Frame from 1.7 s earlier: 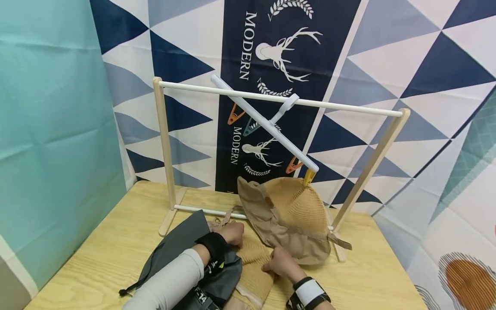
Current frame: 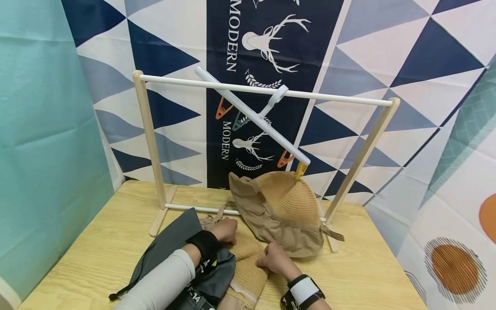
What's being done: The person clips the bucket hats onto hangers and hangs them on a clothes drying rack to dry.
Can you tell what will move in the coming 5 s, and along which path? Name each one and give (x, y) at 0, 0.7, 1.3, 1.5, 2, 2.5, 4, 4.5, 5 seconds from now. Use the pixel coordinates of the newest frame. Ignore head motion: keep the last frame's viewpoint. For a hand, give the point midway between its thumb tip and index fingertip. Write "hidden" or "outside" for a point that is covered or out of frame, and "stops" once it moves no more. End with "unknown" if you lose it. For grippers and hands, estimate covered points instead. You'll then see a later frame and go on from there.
tan woven bucket hat with fabric brim: (247, 269) (248, 270) (248, 272) (248, 269) (250, 265) (252, 259) (257, 241) (256, 236) (258, 228)
left hand: (244, 239) (245, 238) (243, 233) (241, 227) (241, 219) (243, 213) (245, 194) (245, 189) (247, 184)
right hand: (269, 263) (270, 263) (270, 259) (270, 253) (269, 238) (272, 232) (273, 210) (273, 205) (275, 199)

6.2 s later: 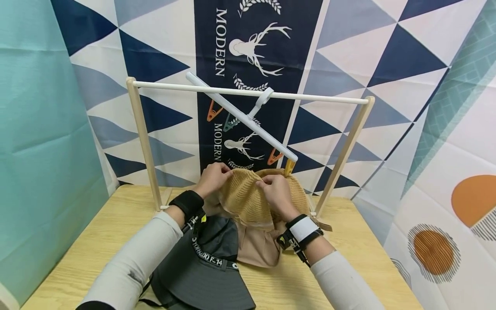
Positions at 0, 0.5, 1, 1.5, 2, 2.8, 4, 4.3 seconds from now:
tan woven bucket hat with fabric brim: (250, 215) (253, 211) (254, 211) (255, 211) (258, 213) (261, 216) (265, 218) (265, 218)
left hand: (240, 173) (246, 169) (254, 160) (262, 155) (275, 155) (285, 159) (290, 162) (289, 162)
right hand: (264, 183) (268, 180) (270, 179) (271, 181) (273, 182) (278, 184) (282, 187) (282, 187)

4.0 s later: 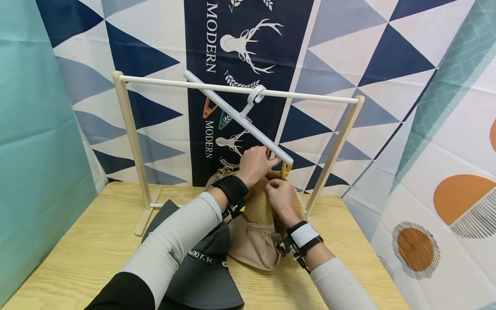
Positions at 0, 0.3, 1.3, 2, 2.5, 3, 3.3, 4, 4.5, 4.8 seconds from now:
tan woven bucket hat with fabric brim: (256, 217) (256, 217) (254, 212) (255, 206) (255, 205) (254, 206) (254, 205) (254, 205) (251, 202) (251, 202)
left hand: (281, 161) (280, 161) (272, 158) (274, 159) (275, 159) (273, 161) (274, 161) (271, 161) (266, 163) (265, 165)
right hand: (273, 185) (273, 186) (271, 183) (270, 173) (271, 176) (272, 178) (274, 179) (273, 181) (275, 183) (273, 185)

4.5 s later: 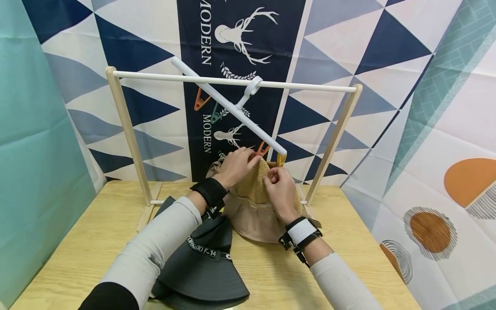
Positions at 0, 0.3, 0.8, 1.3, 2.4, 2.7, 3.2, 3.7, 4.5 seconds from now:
left hand: (265, 156) (264, 157) (261, 162) (256, 169) (240, 179) (238, 184) (233, 192) (225, 199) (216, 209)
right hand: (275, 175) (273, 177) (266, 183) (261, 188) (250, 207) (248, 213) (243, 221) (240, 225) (236, 235)

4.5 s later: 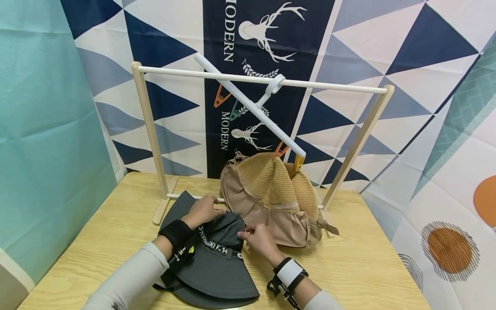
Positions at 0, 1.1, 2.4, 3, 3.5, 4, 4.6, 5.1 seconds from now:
left hand: (230, 208) (225, 223) stops
right hand: (249, 235) (246, 243) (248, 244) (247, 246) (247, 246) (246, 247) (245, 244) (245, 238)

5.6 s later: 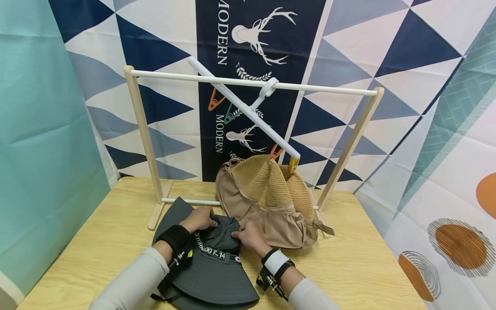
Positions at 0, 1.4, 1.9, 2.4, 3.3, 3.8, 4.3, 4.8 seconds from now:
dark gray bucket hat with white lettering: (210, 257) (213, 255) (213, 254) (215, 250) (219, 240) (219, 234) (219, 226) (219, 220)
left hand: (223, 223) (215, 210) (217, 205) (215, 202) (215, 194) (216, 189) (217, 180) (218, 172)
right hand: (246, 236) (249, 229) (246, 221) (246, 216) (242, 206) (239, 199) (238, 191) (237, 182)

